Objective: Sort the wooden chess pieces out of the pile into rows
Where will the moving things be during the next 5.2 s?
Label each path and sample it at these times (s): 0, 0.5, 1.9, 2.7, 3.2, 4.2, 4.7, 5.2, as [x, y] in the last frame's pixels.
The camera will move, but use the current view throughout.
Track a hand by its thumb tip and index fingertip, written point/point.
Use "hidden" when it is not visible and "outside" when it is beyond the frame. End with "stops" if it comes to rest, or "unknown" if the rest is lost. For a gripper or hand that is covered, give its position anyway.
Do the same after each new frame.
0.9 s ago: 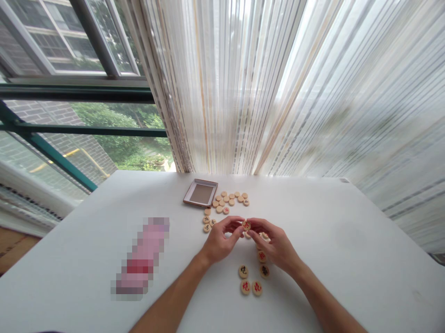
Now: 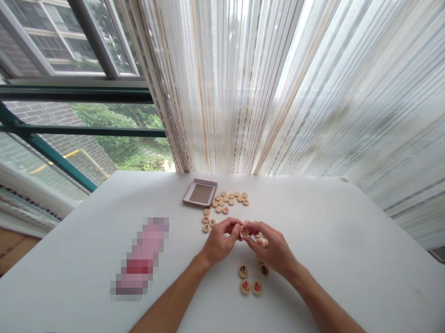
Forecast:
round wooden chess piece with red character: [243, 230] [246, 225] [245, 226] hidden hidden [247, 215] stops
left hand: [242, 226]/[245, 226] [246, 232]/[246, 221] [248, 236]/[245, 224] [242, 225]/[241, 218] [247, 207]/[250, 204] [249, 213]/[249, 212] stops
right hand: [248, 237]/[244, 229] [250, 233]/[246, 222] [255, 228]/[245, 223] [260, 223]/[257, 221] [275, 207]/[271, 209] stops

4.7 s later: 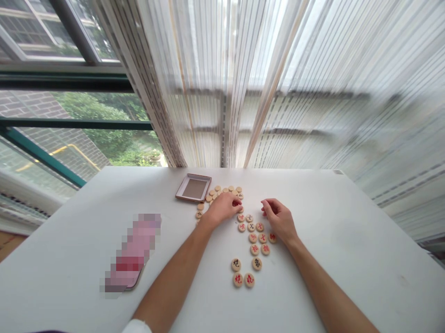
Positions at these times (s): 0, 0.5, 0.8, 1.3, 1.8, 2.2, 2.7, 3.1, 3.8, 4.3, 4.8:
left hand: [243, 207]/[243, 207] [240, 206]/[243, 207] [241, 207]/[243, 207] [240, 206]/[243, 207] [241, 206]/[243, 207] [240, 206]/[243, 207] [240, 206]/[243, 207] [242, 207]/[244, 207] [244, 203]/[243, 206] [229, 190]/[232, 189] [213, 212]/[215, 203]
right hand: [265, 202]/[263, 205] [267, 200]/[264, 203] [272, 197]/[269, 199] [273, 197]/[270, 198] [273, 197]/[270, 199] [272, 198]/[269, 199] [272, 198]/[269, 199] [272, 198]/[268, 199] [271, 198]/[268, 200] [271, 198]/[267, 201] [268, 200]/[266, 202]

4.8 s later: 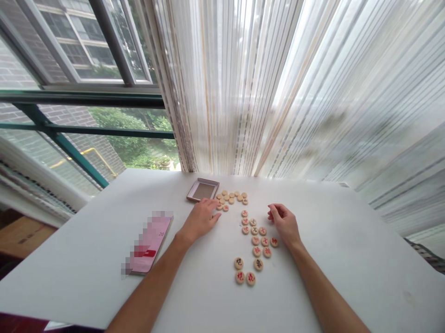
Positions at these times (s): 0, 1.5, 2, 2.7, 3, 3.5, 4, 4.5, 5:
round wooden chess piece with black character: [220, 207] [240, 227] [239, 226] [241, 228] [231, 218] [236, 222] [242, 229] [240, 230] [240, 226]
left hand: [219, 213]/[222, 205] [240, 231]/[243, 224] [238, 228]/[242, 221] [239, 231]/[239, 224] [232, 218]/[231, 215] [236, 225]/[236, 218] [242, 235]/[243, 227] [241, 235]/[242, 226] [239, 231]/[240, 223]
right hand: [271, 206]/[269, 208] [246, 234]/[241, 224] [246, 233]/[240, 224] [244, 234]/[240, 226] [260, 217]/[257, 212] [251, 224]/[247, 220] [244, 231]/[244, 228] [246, 228]/[242, 227] [245, 230]/[241, 223]

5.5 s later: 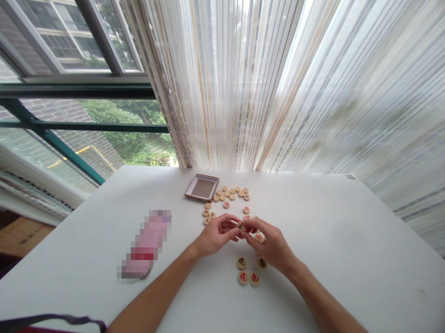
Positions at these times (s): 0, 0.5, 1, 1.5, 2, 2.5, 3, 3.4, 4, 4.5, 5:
round wooden chess piece with black character: [241, 226] [240, 229] [239, 232] [241, 230] [232, 217] [239, 224] [242, 230] [242, 229] [241, 226] stops
left hand: [240, 230]/[241, 223] [243, 236]/[236, 233] [238, 226]/[238, 230] [240, 229]/[239, 227] [230, 216]/[232, 212] [238, 229]/[242, 219] [242, 234]/[245, 226] [241, 234]/[245, 226] [239, 231]/[241, 223] [240, 233]/[238, 226] [240, 230]/[238, 229]
right hand: [246, 234]/[241, 226] [241, 241]/[239, 236] [242, 238]/[239, 229] [243, 236]/[238, 227] [264, 217]/[257, 211] [247, 231]/[242, 224] [245, 233]/[244, 229] [246, 230]/[243, 230] [247, 230]/[241, 223] [244, 236]/[238, 228] [243, 237]/[238, 231]

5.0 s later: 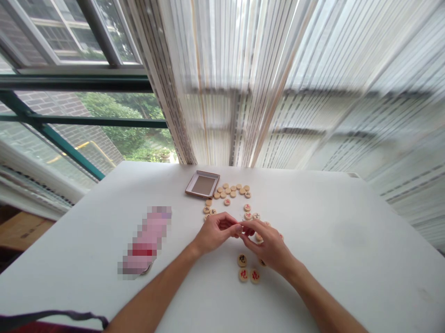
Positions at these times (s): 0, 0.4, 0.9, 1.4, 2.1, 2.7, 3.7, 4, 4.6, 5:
left hand: [242, 227]/[239, 226] [239, 222]/[243, 221] [239, 225]/[242, 219] [243, 232]/[243, 222] [243, 235]/[242, 224] [236, 223]/[236, 216] [241, 228]/[240, 222] [239, 228]/[239, 219] [214, 215]/[217, 210] [220, 218]/[223, 213]
right hand: [245, 234]/[239, 229] [248, 232]/[241, 223] [248, 231]/[241, 222] [248, 230]/[242, 224] [250, 228]/[246, 226] [277, 205]/[274, 202] [279, 200]/[277, 199] [279, 201]/[277, 199] [279, 201]/[277, 199] [276, 204]/[273, 201]

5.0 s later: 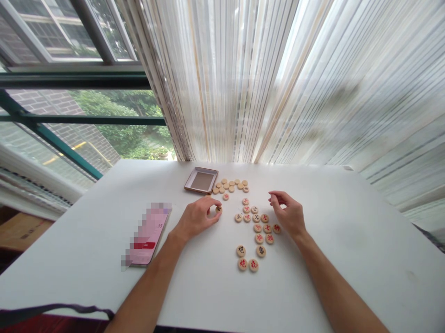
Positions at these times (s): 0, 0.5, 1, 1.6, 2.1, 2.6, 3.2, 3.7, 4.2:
round wooden chess piece with black character: [218, 208] [236, 216] [237, 217] [212, 206] hidden hidden [214, 200] stops
round wooden chess piece with red character: [232, 189] [232, 189] [232, 189] [232, 189] hidden hidden [239, 213] stops
left hand: [218, 212]/[221, 207] [238, 222]/[238, 213] [240, 223]/[238, 215] [216, 205]/[218, 202] [235, 195]/[239, 191] [232, 200]/[237, 198] [238, 208]/[243, 209] [242, 218]/[240, 213] [243, 219]/[244, 207]
right hand: [272, 197]/[270, 194] [248, 221]/[243, 216] [246, 223]/[239, 216] [256, 212]/[251, 209] [262, 208]/[256, 205] [259, 209]/[254, 206] [248, 222]/[243, 212] [248, 222]/[239, 214] [250, 217]/[242, 210]

